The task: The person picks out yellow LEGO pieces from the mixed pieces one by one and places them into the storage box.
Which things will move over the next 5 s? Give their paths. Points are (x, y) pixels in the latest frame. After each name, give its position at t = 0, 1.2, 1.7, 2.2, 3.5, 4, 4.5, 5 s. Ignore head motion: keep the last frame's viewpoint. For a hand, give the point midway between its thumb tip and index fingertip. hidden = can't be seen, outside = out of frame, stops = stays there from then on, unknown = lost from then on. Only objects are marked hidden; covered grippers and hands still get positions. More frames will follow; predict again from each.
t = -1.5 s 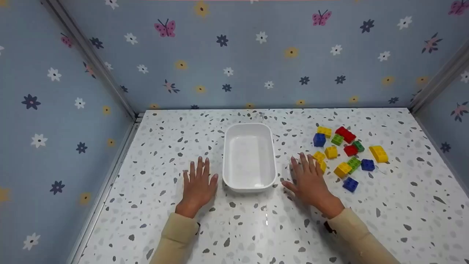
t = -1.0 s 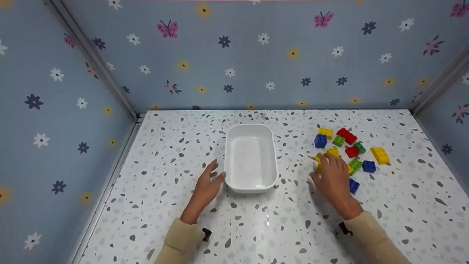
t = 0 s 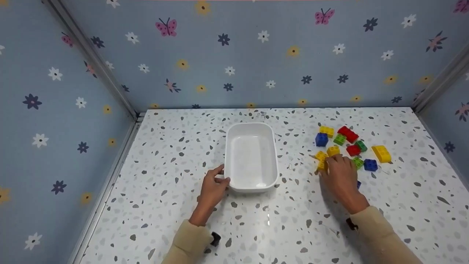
small yellow LEGO brick: (322, 166) (320, 161) (314, 157) (302, 151) (273, 151) (264, 153) (258, 153) (250, 155)
right hand: (317, 163) (315, 159) (307, 154) (296, 149) (267, 148) (259, 149) (254, 149) (247, 149)

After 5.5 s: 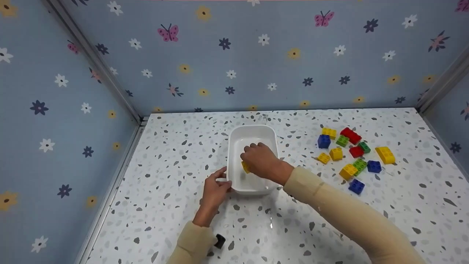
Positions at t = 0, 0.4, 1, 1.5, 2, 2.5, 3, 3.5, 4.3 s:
small yellow LEGO brick: (245, 166) (243, 171) (242, 175) (244, 177) stops
right hand: (242, 159) (239, 164) (237, 167) (237, 169) (243, 167) (256, 156) (272, 151) (286, 153) (306, 157)

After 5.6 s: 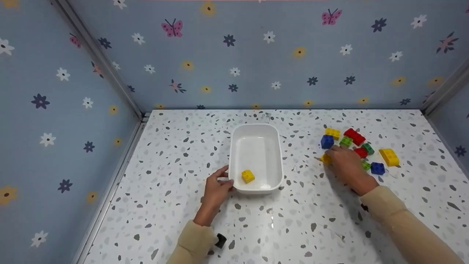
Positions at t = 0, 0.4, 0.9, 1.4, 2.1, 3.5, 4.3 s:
thin yellow LEGO brick: (326, 159) (325, 159) (322, 157) (312, 152) (296, 147) (260, 152) (248, 156)
right hand: (321, 156) (319, 157) (317, 154) (308, 149) (289, 145) (256, 149) (244, 151)

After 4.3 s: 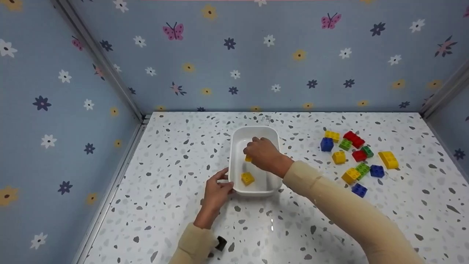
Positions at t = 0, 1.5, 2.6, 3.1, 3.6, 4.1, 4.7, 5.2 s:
right hand: (244, 154) (239, 160) (258, 152) (271, 150) (286, 150) (302, 153) (316, 154) (326, 154)

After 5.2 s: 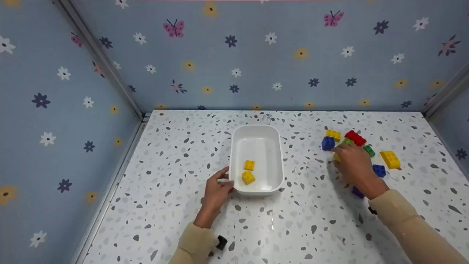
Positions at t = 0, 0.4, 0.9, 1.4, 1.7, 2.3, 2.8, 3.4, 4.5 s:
small yellow LEGO brick: (337, 157) (337, 157) (337, 156) (336, 156) (336, 156) (327, 154) (319, 152) (305, 148) (278, 144)
right hand: (327, 153) (330, 153) (331, 152) (332, 152) (330, 152) (322, 149) (313, 149) (299, 143) (273, 139)

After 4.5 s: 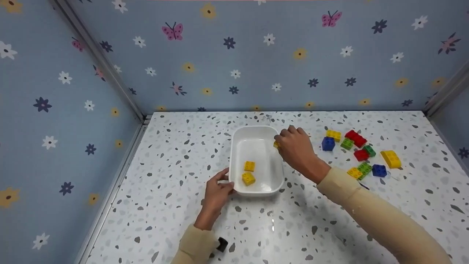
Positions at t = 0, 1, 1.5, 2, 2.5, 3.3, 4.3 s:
small yellow LEGO brick: (277, 144) (254, 144) (248, 147) (247, 149) (247, 151) (247, 156) (249, 155)
right hand: (272, 140) (249, 138) (245, 140) (243, 142) (242, 143) (242, 147) (265, 136)

